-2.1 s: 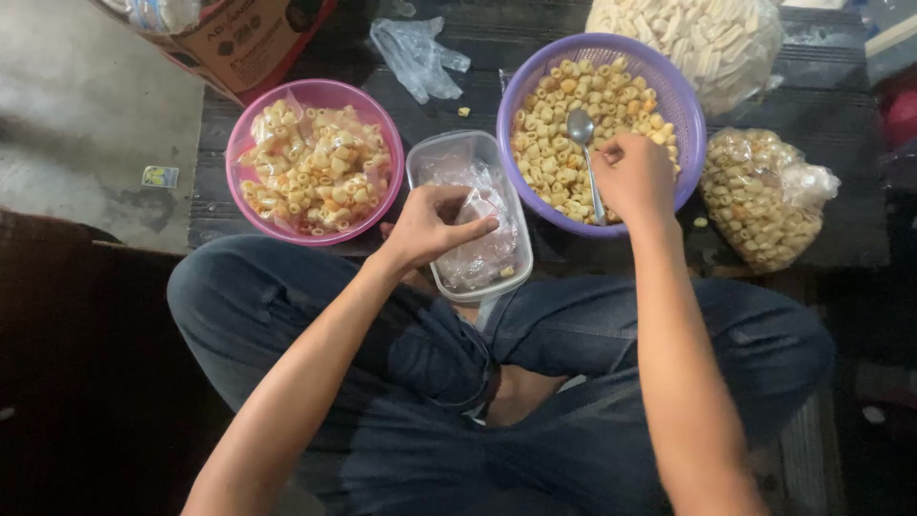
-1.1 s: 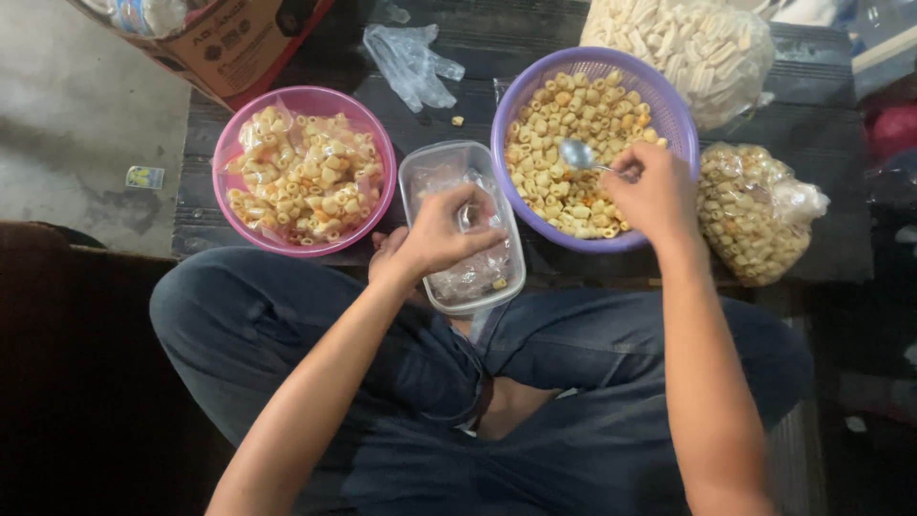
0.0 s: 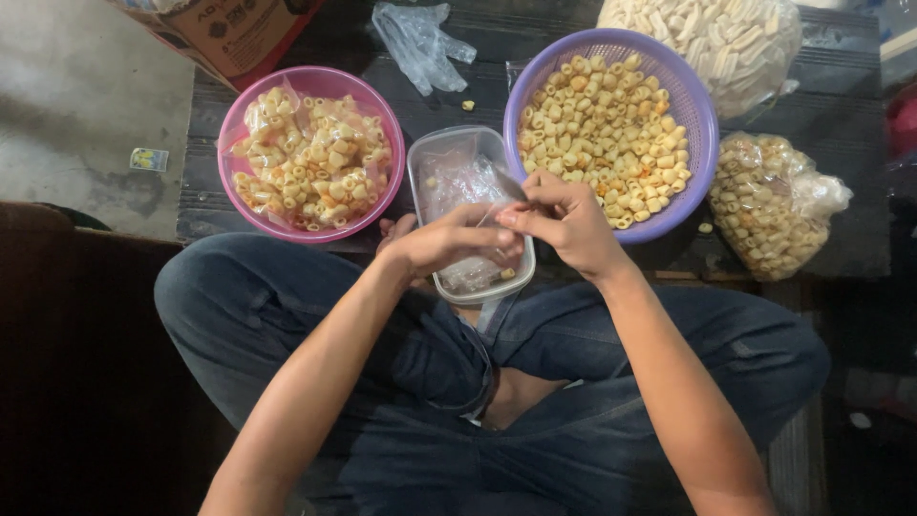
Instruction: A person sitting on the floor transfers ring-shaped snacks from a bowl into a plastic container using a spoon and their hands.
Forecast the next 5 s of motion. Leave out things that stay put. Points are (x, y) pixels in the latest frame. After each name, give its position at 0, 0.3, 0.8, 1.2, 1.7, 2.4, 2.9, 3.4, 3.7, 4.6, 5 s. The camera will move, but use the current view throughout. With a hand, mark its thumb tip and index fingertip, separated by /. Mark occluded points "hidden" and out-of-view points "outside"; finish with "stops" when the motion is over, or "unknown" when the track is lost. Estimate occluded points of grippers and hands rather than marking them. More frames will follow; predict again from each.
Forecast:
metal spoon: (519, 195) (511, 220) (509, 216) (551, 206) (500, 225) (594, 170) (578, 178) (585, 185) (595, 181) (575, 162) (599, 180)
small clear plastic bag: (494, 229) (495, 231) (490, 223) (492, 223) (487, 229) (489, 217) (484, 211) (489, 214) (495, 206) (495, 197) (485, 186)
left hand: (515, 242)/(527, 233) (512, 238)/(524, 227) (524, 244)/(523, 224) (516, 245)/(514, 218) (521, 253)/(516, 217) (510, 232)/(509, 199) (505, 225)/(502, 206) (515, 222)/(500, 206) (512, 216)/(501, 200) (538, 205)/(522, 186) (496, 147)/(484, 136)
right hand: (504, 221)/(509, 220) (495, 236)/(504, 240) (514, 221)/(508, 223) (536, 217)/(532, 208) (498, 233)/(497, 240) (610, 178)/(595, 179) (590, 179)/(576, 177) (595, 190)/(584, 187) (611, 187)/(599, 182) (617, 184)/(591, 179) (614, 189)/(611, 189)

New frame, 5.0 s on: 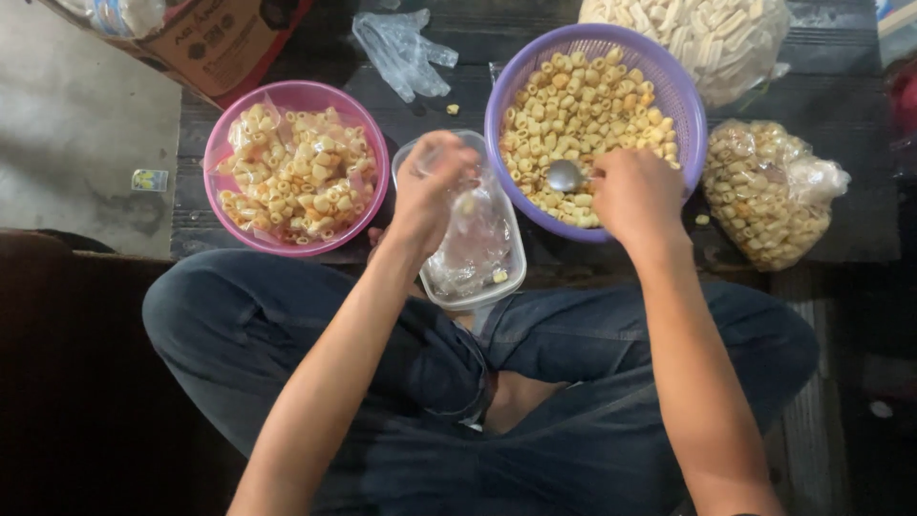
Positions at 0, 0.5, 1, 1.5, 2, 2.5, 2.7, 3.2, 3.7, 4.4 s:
metal spoon: (582, 178) (562, 176) (563, 173) (509, 204) (534, 156) (592, 179) (571, 172) (574, 184) (579, 189) (546, 167)
small clear plastic bag: (461, 191) (460, 195) (470, 200) (483, 215) (458, 204) (447, 193) (454, 196) (465, 207) (473, 216) (460, 207)
left hand: (469, 152)/(457, 141) (493, 196)/(478, 182) (488, 208)/(476, 193) (489, 223)/(486, 194) (493, 193)/(474, 183) (484, 181)/(467, 170) (492, 194)/(476, 175) (492, 208)/(479, 197) (492, 221)/(482, 208) (498, 209)/(475, 192)
right hand: (597, 186)/(595, 187) (573, 182)/(566, 183) (570, 179)/(565, 176) (524, 207)/(524, 219) (583, 181)/(557, 187) (614, 182)/(607, 181) (587, 176)/(580, 176) (590, 193)/(582, 191) (593, 195)/(585, 187) (574, 188)/(553, 185)

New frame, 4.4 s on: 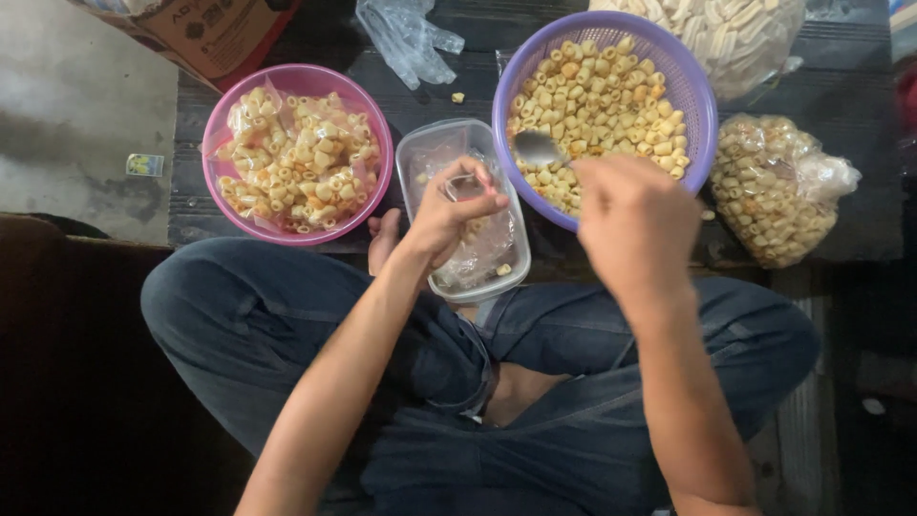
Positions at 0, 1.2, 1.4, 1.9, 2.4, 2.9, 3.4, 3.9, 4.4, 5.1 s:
metal spoon: (562, 159) (621, 171) (610, 173) (589, 162) (597, 172) (541, 214) (516, 197) (610, 167) (607, 177) (571, 158)
small clear plastic bag: (470, 199) (475, 195) (472, 198) (483, 204) (483, 204) (486, 213) (478, 208) (464, 195) (470, 193) (475, 196)
left hand: (509, 202)/(486, 184) (505, 192)/(490, 183) (504, 192)/(491, 183) (504, 209)/(501, 185) (502, 207)/(496, 192) (500, 217)/(498, 199) (512, 209)/(501, 191) (505, 196)/(487, 181) stops
right hand: (589, 182)/(569, 178) (643, 179)/(633, 174) (633, 178)/(622, 178) (604, 171)/(595, 169) (610, 180)/(602, 175) (557, 229)/(547, 226) (553, 222)/(534, 224) (631, 180)/(626, 168) (630, 185)/(620, 178) (585, 165)/(578, 157)

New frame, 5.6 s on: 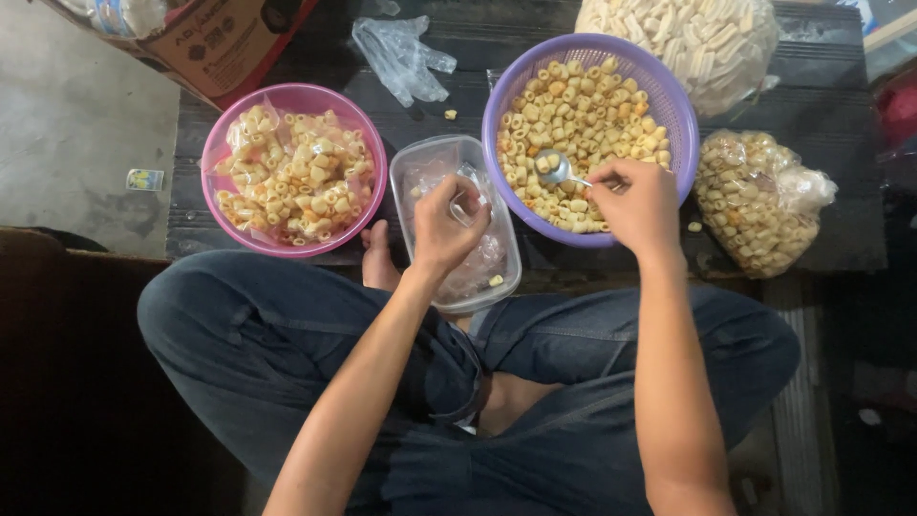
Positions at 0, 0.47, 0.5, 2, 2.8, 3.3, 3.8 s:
metal spoon: (575, 178) (509, 199) (512, 192) (550, 154) (543, 167) (532, 193) (589, 152)
left hand: (489, 206)/(477, 200) (493, 212)/(479, 203) (495, 212)/(478, 204) (503, 220)/(489, 202) (492, 214)/(481, 205) (495, 211)/(482, 204) (498, 203)/(483, 192)
right hand: (594, 189)/(584, 181) (550, 213)/(524, 206) (550, 212)/(524, 205) (566, 162)/(557, 158) (561, 177)/(549, 168) (562, 211)/(541, 198) (613, 169)/(597, 161)

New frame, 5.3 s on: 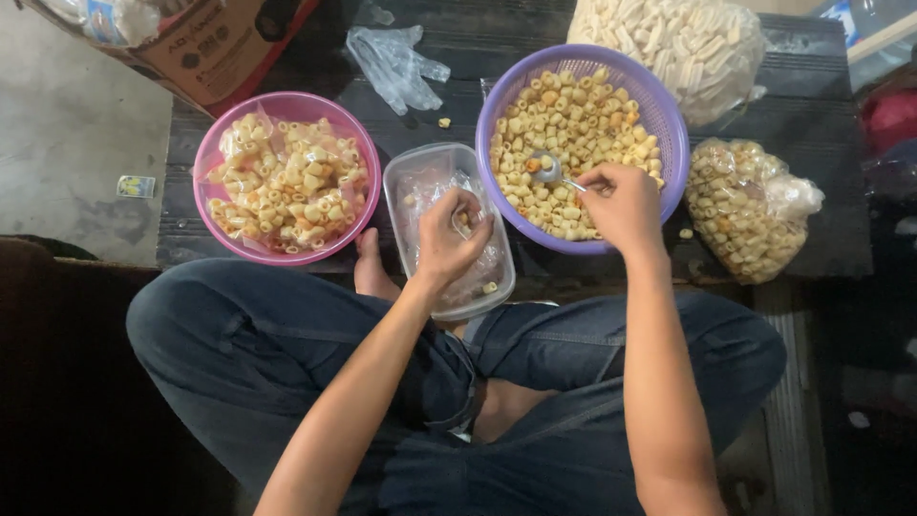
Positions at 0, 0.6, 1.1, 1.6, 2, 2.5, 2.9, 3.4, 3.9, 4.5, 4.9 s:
metal spoon: (569, 181) (502, 211) (602, 160) (603, 176) (605, 175) (627, 189) (598, 201) (590, 195) (576, 197) (496, 234) (508, 222)
small clear plastic bag: (466, 219) (465, 223) (459, 220) (460, 208) (452, 196) (455, 201) (456, 211) (462, 216) (465, 221) (470, 234) (471, 232)
left hand: (490, 218)/(479, 209) (490, 221)/(480, 211) (493, 222)/(473, 211) (485, 211)/(468, 197) (478, 194)/(464, 181) (477, 195)/(462, 185) (478, 206)/(466, 197) (481, 214)/(470, 206) (485, 221)/(472, 215) (490, 240)/(483, 216) (490, 234)/(482, 210)
right hand: (584, 195)/(574, 184) (549, 225)/(519, 220) (629, 186)/(612, 170) (627, 200)/(615, 186) (628, 199)/(616, 184) (650, 211)/(635, 200) (622, 212)/(607, 202) (612, 205)/(600, 195) (596, 209)/(587, 195) (526, 242)/(512, 245) (544, 241)/(531, 246)

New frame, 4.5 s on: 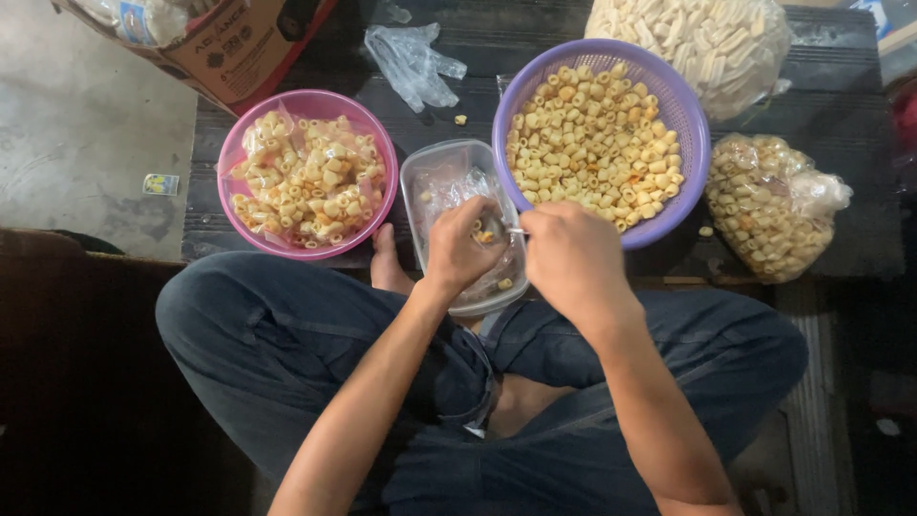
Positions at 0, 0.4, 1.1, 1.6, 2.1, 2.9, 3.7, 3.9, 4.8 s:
metal spoon: (513, 231) (525, 218) (525, 213) (627, 186) (633, 187) (620, 182) (608, 153) (608, 163) (591, 175)
small clear plastic bag: (486, 231) (487, 229) (486, 229) (483, 215) (490, 214) (477, 209) (471, 209) (472, 213) (478, 216)
left hand: (506, 237)/(499, 213) (506, 231)/(499, 207) (511, 231)/(498, 202) (512, 208)/(495, 205) (517, 213)/(503, 200) (501, 201)/(484, 190) (503, 209)/(486, 193) (501, 211)/(482, 204) (502, 219)/(486, 209)
right hand: (543, 239)/(529, 242) (561, 238)/(548, 243) (557, 232)/(535, 230) (654, 201)/(645, 194) (655, 202)/(652, 190) (640, 192)/(627, 188) (626, 160)/(614, 154) (629, 174)/(615, 164) (614, 192)/(603, 180)

